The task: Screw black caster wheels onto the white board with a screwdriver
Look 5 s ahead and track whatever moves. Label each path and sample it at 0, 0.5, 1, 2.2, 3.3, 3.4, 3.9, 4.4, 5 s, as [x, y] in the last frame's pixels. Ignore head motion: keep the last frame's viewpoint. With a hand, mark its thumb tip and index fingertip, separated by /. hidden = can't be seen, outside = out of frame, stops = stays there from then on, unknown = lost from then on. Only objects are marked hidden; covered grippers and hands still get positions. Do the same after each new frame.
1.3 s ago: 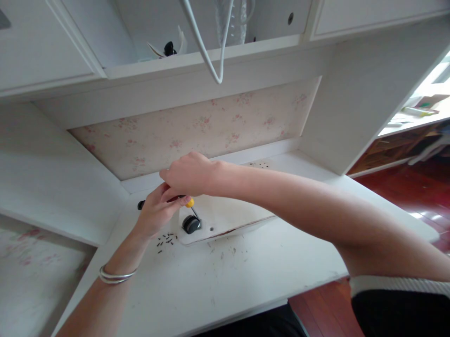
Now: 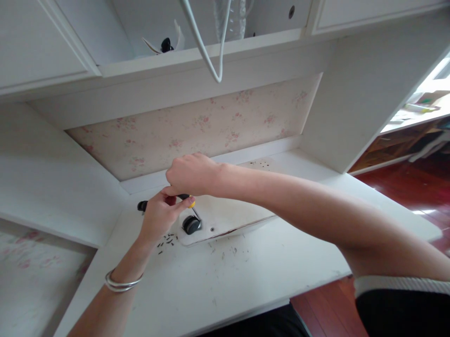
yellow and black screwdriver: [190, 201] [189, 204] [190, 206] [193, 205] [195, 204] [193, 204] [195, 205] [196, 209] [193, 208]
right hand: [167, 186]/[179, 184] [165, 189]/[176, 189] [166, 192]/[172, 191] [175, 187]/[176, 185] [190, 188]/[181, 185] [189, 188]/[181, 186] [186, 190]/[182, 186] [187, 195]/[180, 197] [182, 194]/[182, 197]

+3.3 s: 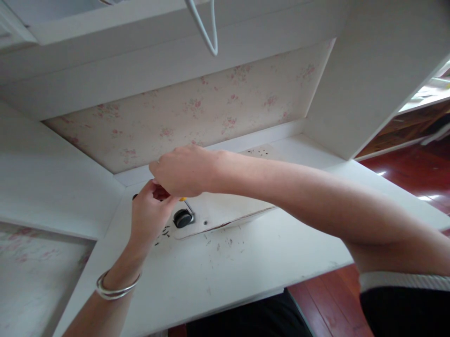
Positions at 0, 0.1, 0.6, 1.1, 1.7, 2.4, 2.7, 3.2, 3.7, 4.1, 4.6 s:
yellow and black screwdriver: [181, 199] [180, 199] [181, 200] [183, 205] [180, 204] [182, 203] [180, 204] [179, 202] [182, 209] stops
left hand: [183, 191]/[171, 191] [182, 191]/[170, 192] [182, 192]/[170, 193] [181, 196]/[167, 197] [180, 198]/[167, 198] [179, 199]/[169, 203] [177, 200]/[169, 209] [176, 202]/[173, 202] [181, 199]/[165, 213] [182, 200]/[169, 210] [170, 201]/[161, 210]
right hand: [173, 182]/[165, 179] [171, 183]/[164, 180] [168, 185]/[165, 181] [168, 190]/[162, 193] [163, 190]/[165, 193] unknown

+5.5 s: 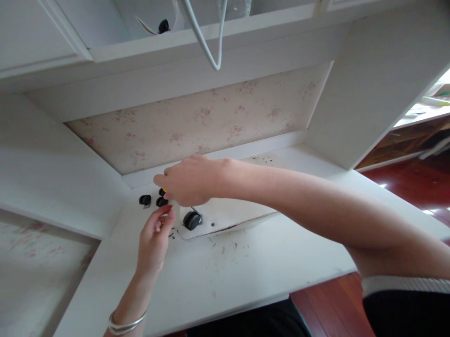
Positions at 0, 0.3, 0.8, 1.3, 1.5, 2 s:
yellow and black screwdriver: [193, 208] [193, 207] [186, 201] [193, 206] [188, 204] [179, 180]
left hand: [173, 214]/[171, 210] [175, 238]/[176, 234] [180, 240]/[181, 236] stops
right hand: [172, 195]/[165, 189] [174, 194]/[169, 188] [161, 195]/[171, 184] [168, 195]/[168, 181] [164, 200]/[172, 184] [169, 172]/[181, 166]

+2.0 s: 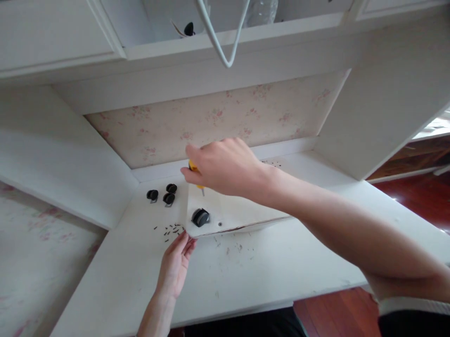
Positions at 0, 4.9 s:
left hand: [190, 236]/[189, 232] [167, 240]/[174, 229]

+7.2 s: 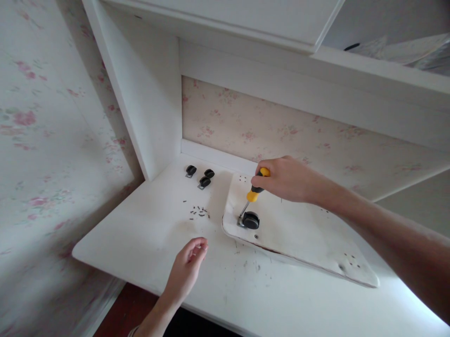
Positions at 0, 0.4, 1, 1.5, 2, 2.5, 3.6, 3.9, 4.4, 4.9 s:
left hand: [207, 244]/[208, 244] [205, 244]/[208, 245] [222, 226]/[221, 221] [263, 192]/[252, 190] [260, 200]/[250, 193] [263, 199]/[255, 192] [259, 204]/[253, 199] [260, 203]/[253, 201] [258, 202]/[252, 201] [258, 204]/[249, 204]
right hand: [255, 177]/[261, 183] [254, 179]/[260, 185] [239, 177]/[259, 182] [249, 176]/[255, 174] [246, 180]/[262, 179] [252, 181]/[261, 180] [253, 187]/[263, 185] [251, 189]/[253, 183] [255, 189]/[254, 185] [254, 191]/[250, 183]

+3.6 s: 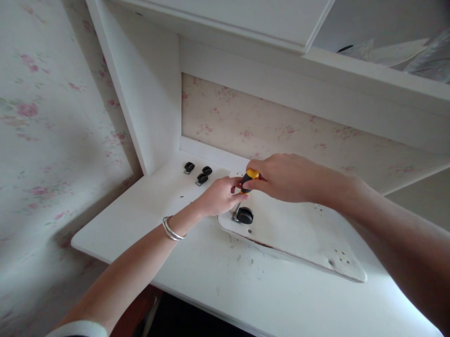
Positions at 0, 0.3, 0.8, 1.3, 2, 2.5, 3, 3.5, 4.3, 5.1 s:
yellow and black screwdriver: [245, 187] [245, 185] [245, 188] [245, 189] [245, 191] [242, 189] [241, 190] [244, 191] [237, 194] [236, 195]
left hand: [251, 198]/[246, 194] [253, 198]/[246, 196] [251, 196]/[245, 196] [251, 199]/[243, 198] [252, 202]/[246, 195] [249, 199]/[243, 196] [247, 196]/[244, 197] [250, 198]/[246, 194] [219, 198]/[222, 201] [224, 204]/[221, 215]
right hand: [245, 181]/[255, 180] [243, 183]/[246, 178] [247, 183]/[247, 180] [245, 185]/[243, 178] [240, 182]/[256, 179] [243, 182]/[250, 179] [242, 183]/[244, 175] [242, 184]/[259, 180] [242, 186]/[237, 179] [238, 189]/[236, 183]

